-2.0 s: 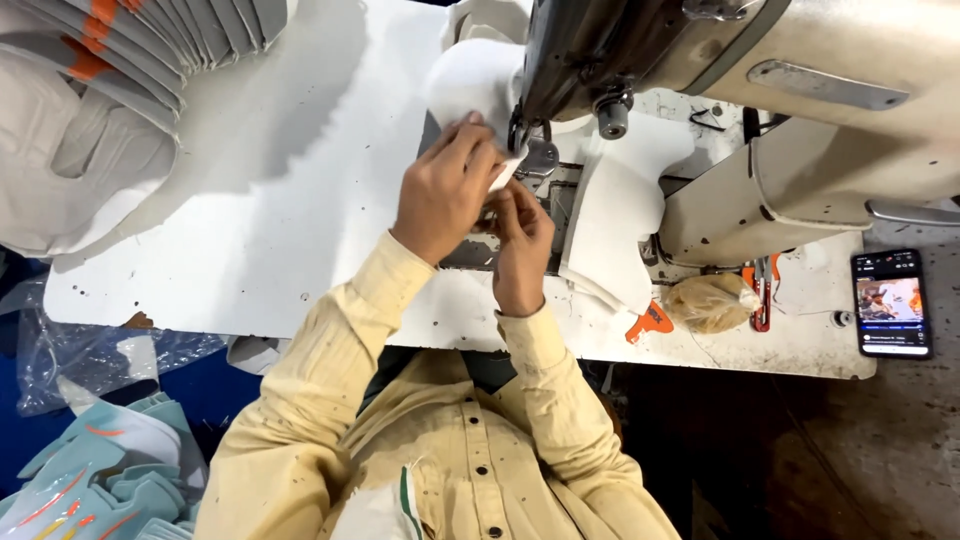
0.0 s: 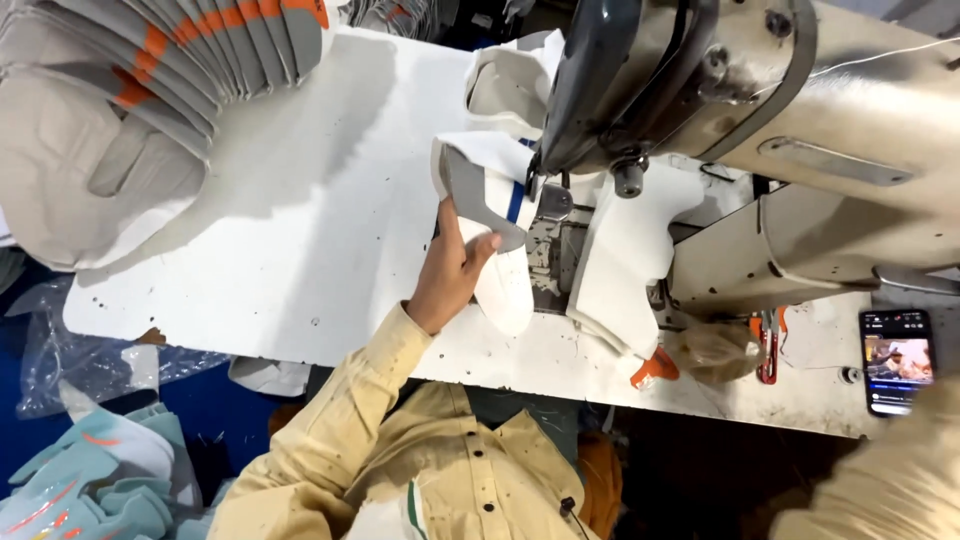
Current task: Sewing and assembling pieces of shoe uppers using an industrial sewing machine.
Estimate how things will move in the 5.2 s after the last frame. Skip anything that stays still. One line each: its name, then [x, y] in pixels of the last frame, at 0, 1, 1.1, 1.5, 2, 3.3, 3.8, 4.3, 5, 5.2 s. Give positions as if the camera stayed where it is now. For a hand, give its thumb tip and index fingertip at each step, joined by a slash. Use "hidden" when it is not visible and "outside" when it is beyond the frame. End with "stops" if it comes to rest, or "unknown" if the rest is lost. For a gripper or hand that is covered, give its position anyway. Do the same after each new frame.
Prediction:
white and grey shoe upper with blue stripes: [486, 202] [498, 106] stops
white and grey shoe upper with blue stripes and orange heel: [93, 172] [138, 152] [140, 147] [179, 232] [320, 322] [320, 283] [329, 271] [333, 263] [431, 200] [469, 162]
white curved lining piece: [626, 255] [626, 255] [626, 255] [626, 256] [438, 382] [362, 392] [366, 380] [365, 373] [441, 307] [457, 293]
left hand: [496, 234]/[460, 185] [125, 195]/[45, 202] [106, 219]/[39, 219] [246, 341]/[258, 326] [448, 351]/[463, 301] [370, 337]/[376, 327] [371, 333]/[371, 320] [382, 329]/[377, 315] [457, 284]/[452, 231] [467, 243]/[466, 180]

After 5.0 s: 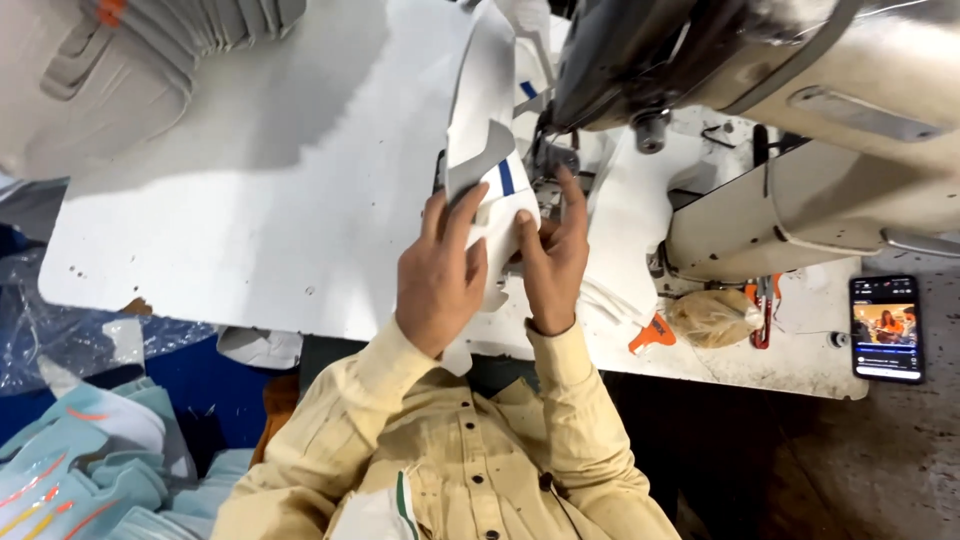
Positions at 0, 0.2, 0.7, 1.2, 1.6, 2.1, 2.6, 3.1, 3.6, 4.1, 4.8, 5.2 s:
white and grey shoe upper with blue stripes and orange heel: [485, 135] [507, 97] [524, 82] [517, 83] [517, 75] [520, 81] [472, 122] [498, 172] [467, 161] [476, 193] [516, 227] [503, 198]
white curved lining piece: [487, 255] [484, 244] [457, 220] [466, 227] [461, 225] [464, 212] [495, 222] [520, 222] [508, 189] [514, 186] [507, 186] [504, 190]
metal sewing machine lever: [921, 243] [921, 243] [921, 243] [921, 243] [886, 257] [941, 244] stops
left hand: [482, 243]/[480, 186] [492, 200]/[494, 131] [491, 165]/[502, 117] [489, 184]/[499, 147] [491, 178]/[500, 138] [493, 172]/[501, 131] [515, 205]/[490, 155] [521, 163]/[497, 115] [517, 286]/[546, 238] [494, 265]/[503, 245] [530, 263]/[528, 228] [511, 274]/[541, 245]
right hand: [523, 213]/[561, 171] [538, 179]/[579, 140] outside outside [833, 275]/[925, 242] [733, 266]/[735, 230] [537, 262]/[527, 243] [574, 228]/[588, 222] [553, 281]/[569, 241] [563, 229]/[540, 243] [560, 230]/[525, 244] [548, 237]/[530, 254]

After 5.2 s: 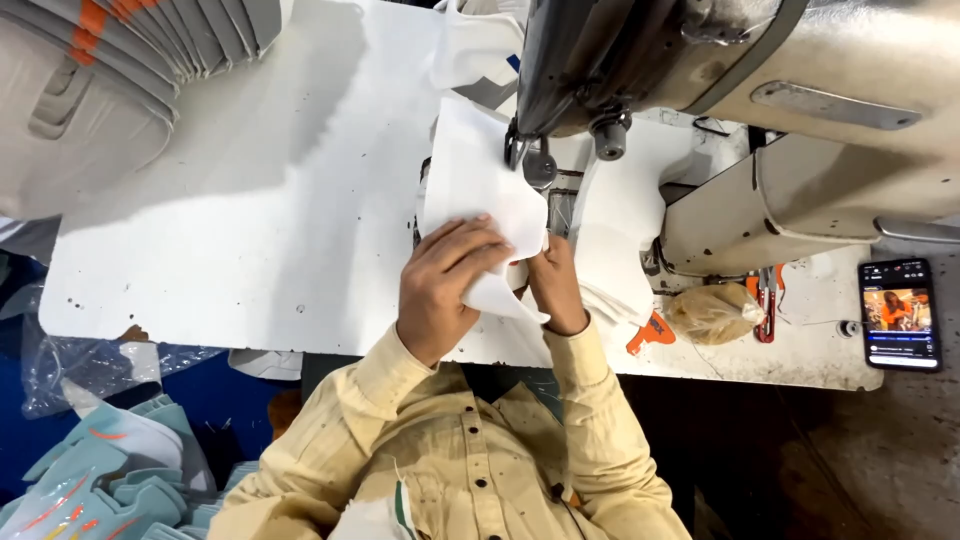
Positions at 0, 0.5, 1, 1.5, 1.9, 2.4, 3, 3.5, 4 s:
white and grey shoe upper with blue stripes and orange heel: [473, 202] [459, 177] [460, 155] [463, 166] [463, 166] [455, 181] [452, 193] [456, 164] [442, 168]
white curved lining piece: [483, 192] [479, 139] [465, 137] [466, 151] [464, 147] [462, 173] [478, 163] [482, 142] [483, 141]
left hand: [479, 280]/[504, 249] [460, 169]/[471, 153] [448, 203]/[469, 177] [462, 226]/[487, 200] [454, 218]/[484, 196] [493, 241]/[504, 228] [517, 240]/[523, 218] [499, 212]/[500, 183] [491, 201]/[494, 198]
right hand: [525, 237]/[510, 256] [491, 187]/[447, 187] [493, 181]/[461, 175] [475, 243]/[489, 215] [468, 222]/[471, 207] [516, 264]/[528, 229] [537, 231]/[547, 204] [507, 242]/[509, 213] [485, 226]/[486, 232]

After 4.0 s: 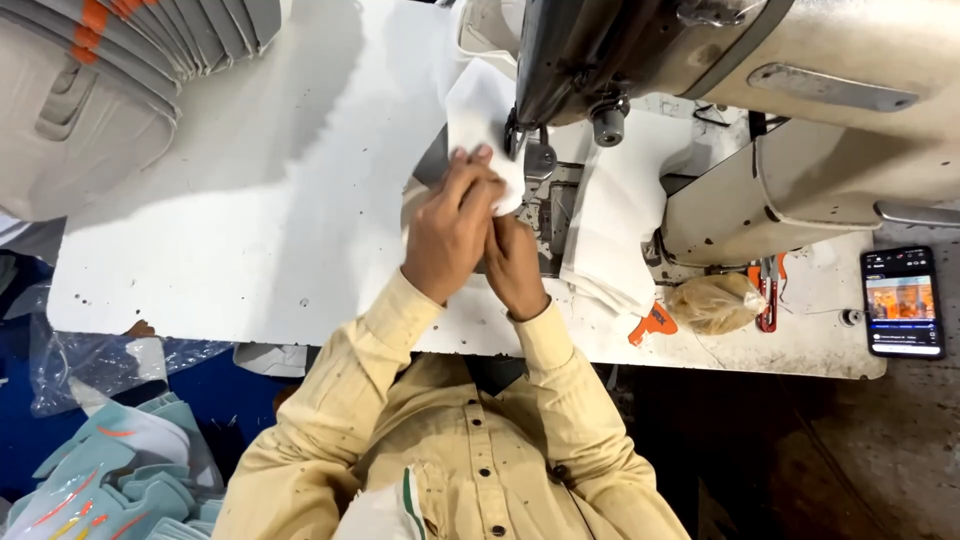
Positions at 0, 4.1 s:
white and grey shoe upper with blue stripes and orange heel: [442, 162] [484, 55]
white curved lining piece: [485, 135] [479, 24]
left hand: [492, 195]/[496, 192] [438, 307]/[448, 307]

